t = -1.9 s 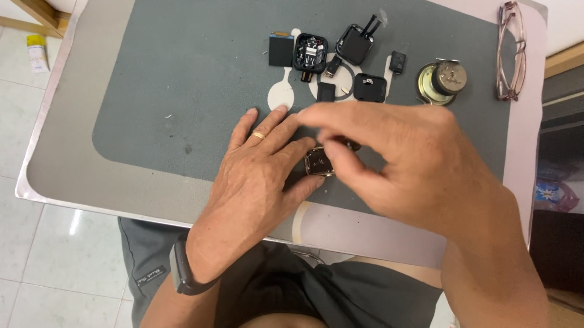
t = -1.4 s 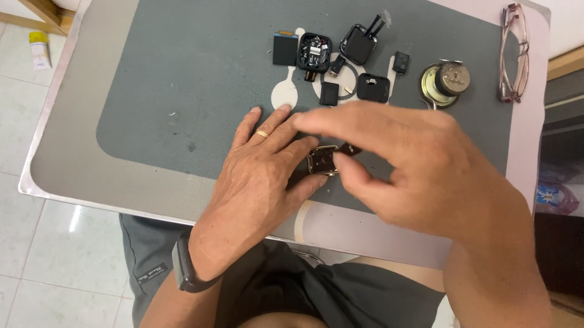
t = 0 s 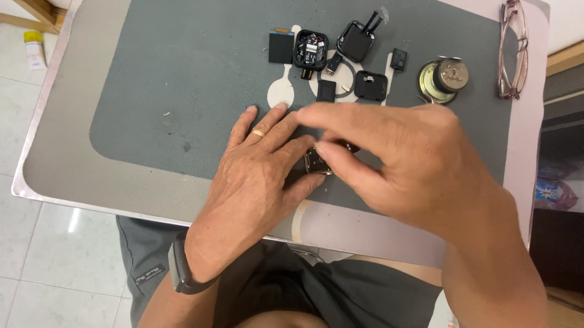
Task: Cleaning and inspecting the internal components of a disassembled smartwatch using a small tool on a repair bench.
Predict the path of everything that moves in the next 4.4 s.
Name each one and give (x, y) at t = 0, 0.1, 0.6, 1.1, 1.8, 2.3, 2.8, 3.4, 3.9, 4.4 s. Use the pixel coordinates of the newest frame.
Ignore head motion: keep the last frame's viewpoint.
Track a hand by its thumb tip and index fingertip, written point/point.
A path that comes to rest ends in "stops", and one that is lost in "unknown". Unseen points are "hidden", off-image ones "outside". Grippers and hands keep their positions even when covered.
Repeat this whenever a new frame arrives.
left hand: (319, 175)/(311, 147) (318, 176)/(312, 145) (317, 176)/(316, 142) (318, 175)/(316, 141) (318, 175)/(316, 141) (318, 176)/(320, 134) (317, 177)/(309, 147) (318, 177)/(313, 144) (319, 176)/(317, 138) (317, 178)/(316, 138)
right hand: (336, 125)/(302, 125) (329, 127)/(308, 122) (332, 132)/(297, 128) (346, 143)/(291, 139) (332, 138)/(297, 130) (337, 133)/(297, 130) (352, 126)/(303, 123) (355, 127)/(301, 128) (343, 137)/(296, 131) (346, 138)/(298, 128)

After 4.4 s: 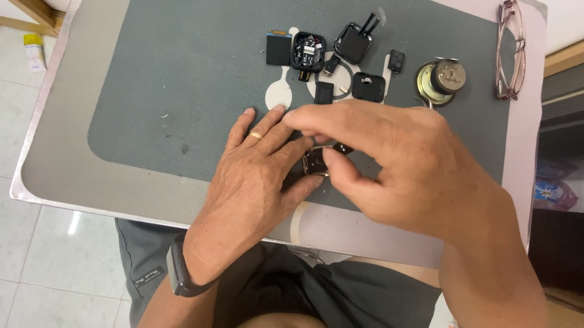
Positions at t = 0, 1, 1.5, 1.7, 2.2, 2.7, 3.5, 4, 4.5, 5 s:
small black precision screwdriver: (343, 148) (347, 146) (344, 143) (348, 143) (351, 142) hidden hidden (330, 88) (332, 89) (335, 90)
left hand: (316, 178)/(314, 138) (317, 178)/(309, 150) (317, 176)/(309, 147) (316, 177)/(310, 144) (318, 179)/(311, 147) (310, 164)/(309, 148) (304, 130)/(298, 112) (295, 131)/(289, 120) (305, 128)/(314, 105) (307, 134)/(305, 117)
right hand: (343, 138)/(294, 128) (324, 126)/(299, 127) (338, 139)/(290, 118) (322, 123)/(306, 120) (337, 130)/(303, 116) (340, 148)/(306, 127) (304, 82)/(336, 101) (305, 79)/(274, 21) (322, 86)/(281, 27) (313, 71)/(293, 43)

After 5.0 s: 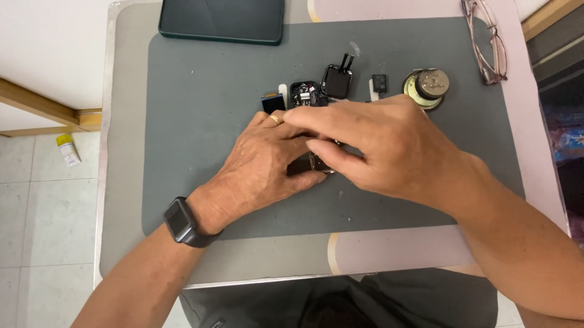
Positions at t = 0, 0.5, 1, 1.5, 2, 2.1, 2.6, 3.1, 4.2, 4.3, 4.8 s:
left hand: (321, 171)/(315, 157) (320, 164)/(309, 162) (322, 175)/(324, 147) (321, 177)/(324, 148) (322, 178)/(326, 146) (323, 174)/(325, 144) (323, 175)/(323, 150) (329, 175)/(325, 145) (318, 167)/(316, 157) (323, 170)/(318, 155) (322, 170)/(320, 154)
right hand: (313, 130)/(291, 118) (327, 142)/(292, 126) (322, 139)/(295, 120) (322, 143)/(290, 132) (329, 128)/(297, 116) (339, 143)/(288, 129) (316, 130)/(299, 127) (330, 156)/(288, 111) (318, 133)/(288, 116) (340, 128)/(287, 121) (322, 125)/(299, 126)

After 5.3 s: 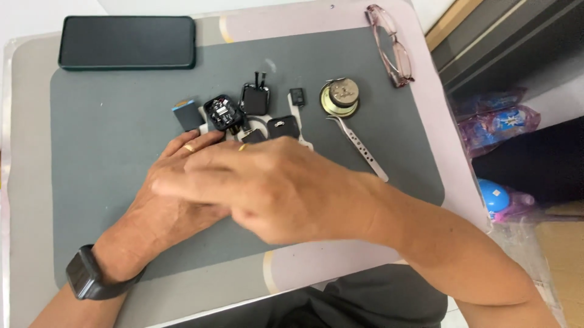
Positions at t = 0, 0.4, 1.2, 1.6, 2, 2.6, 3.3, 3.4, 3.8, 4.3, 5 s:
left hand: (241, 188)/(243, 149) (244, 194)/(239, 149) (245, 191)/(243, 170) (245, 192)/(238, 157) (240, 189)/(236, 169) (244, 188)/(240, 147) (246, 194)/(237, 145) (236, 190)/(236, 165) (239, 188)/(231, 183) (240, 190)/(233, 173) (237, 186)/(237, 161)
right hand: (243, 179)/(166, 185) (237, 168)/(186, 178) (234, 152)/(180, 153) (242, 174)/(165, 182) (220, 165)/(179, 161) (237, 173)/(184, 183) (231, 169)/(177, 166) (230, 147)/(207, 159) (253, 154)/(205, 144) (230, 146)/(212, 149) (252, 154)/(185, 152)

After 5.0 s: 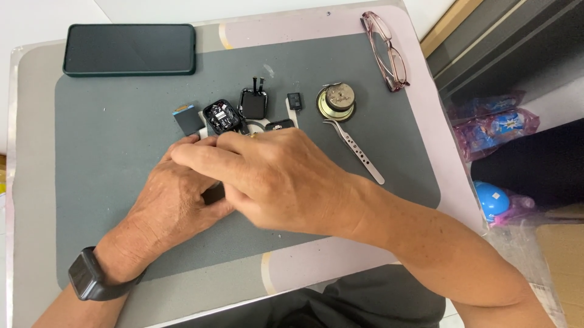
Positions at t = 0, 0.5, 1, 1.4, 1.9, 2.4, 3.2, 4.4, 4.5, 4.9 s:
left hand: (234, 187)/(234, 163) (236, 194)/(236, 165) (243, 193)/(238, 164) (243, 192)/(240, 170) (243, 187)/(238, 173) (243, 193)/(241, 165) (242, 191)/(236, 165) (243, 191)/(236, 173) (235, 190)/(240, 170) (236, 187)/(235, 148)
right hand: (247, 156)/(181, 154) (220, 152)/(184, 156) (238, 174)/(170, 168) (232, 174)/(176, 144) (213, 154)/(193, 146) (239, 159)/(177, 149) (213, 154)/(191, 154) (214, 151)/(196, 153) (235, 158)/(175, 161) (246, 168)/(179, 175)

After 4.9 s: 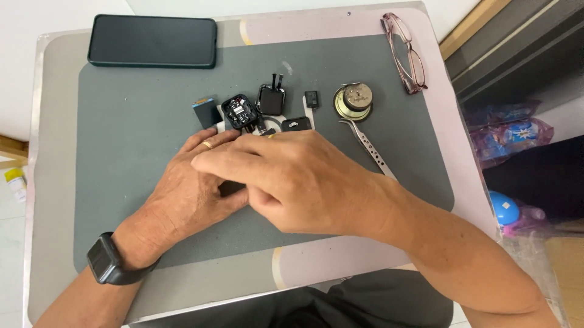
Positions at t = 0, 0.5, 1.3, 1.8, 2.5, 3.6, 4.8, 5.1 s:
small black precision screwdriver: hidden hidden hidden hidden (256, 161) (259, 147) (323, 254) (425, 233)
left hand: (251, 181)/(252, 143) (260, 187)/(244, 170) (255, 183)/(252, 142) (257, 183)/(247, 175) (259, 187)/(258, 158) (259, 189)/(257, 156) (253, 154)/(253, 151) (388, 89)/(386, 88)
right hand: (266, 161)/(202, 165) (244, 148)/(217, 145) (267, 157)/(207, 154) (244, 159)/(211, 145) (245, 160)/(211, 136) (259, 142)/(219, 112) (301, 253)/(281, 223) (428, 225)/(436, 191)

